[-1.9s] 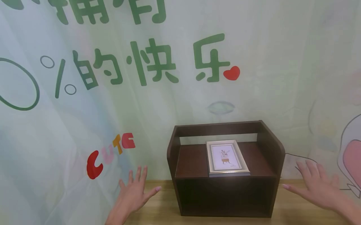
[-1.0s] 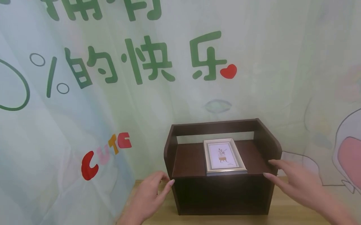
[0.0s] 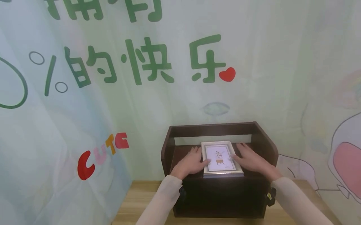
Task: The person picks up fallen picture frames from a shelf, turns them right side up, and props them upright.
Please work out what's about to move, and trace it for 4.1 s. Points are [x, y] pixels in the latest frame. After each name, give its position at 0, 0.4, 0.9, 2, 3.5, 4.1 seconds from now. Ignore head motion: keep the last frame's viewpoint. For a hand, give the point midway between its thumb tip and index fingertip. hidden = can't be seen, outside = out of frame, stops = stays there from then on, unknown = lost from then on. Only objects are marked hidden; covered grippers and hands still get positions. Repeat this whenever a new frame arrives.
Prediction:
silver picture frame with plant print: [220, 158] [220, 158] [220, 158] [213, 144] [210, 146] [209, 145]
left hand: [199, 152] [198, 154] [200, 153] [189, 140] [192, 135] [196, 132]
right hand: [226, 149] [224, 151] [224, 150] [223, 137] [211, 149] [204, 149]

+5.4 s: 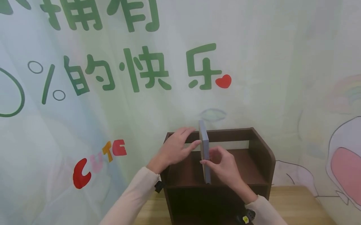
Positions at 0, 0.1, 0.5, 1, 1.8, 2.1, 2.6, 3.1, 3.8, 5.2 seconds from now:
silver picture frame with plant print: [205, 151] [205, 151] [205, 151] [205, 152] [206, 152] [206, 153] [212, 154] [216, 155] [220, 154] [220, 153]
left hand: [191, 135] [195, 137] [200, 135] [200, 137] [200, 138] [202, 138] [211, 138] [219, 138] [226, 141] [200, 141]
right hand: [197, 156] [197, 156] [197, 156] [199, 156] [203, 153] [204, 152] [213, 153] [218, 156] [221, 155] [220, 158]

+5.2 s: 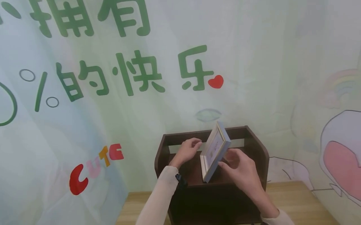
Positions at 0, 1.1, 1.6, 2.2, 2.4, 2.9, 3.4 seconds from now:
left hand: [195, 141] [200, 144] [195, 147] [191, 151] [189, 151] [187, 155] [185, 159]
right hand: [215, 157] [211, 157] [217, 154] [221, 150] [222, 149] [221, 146] [217, 146]

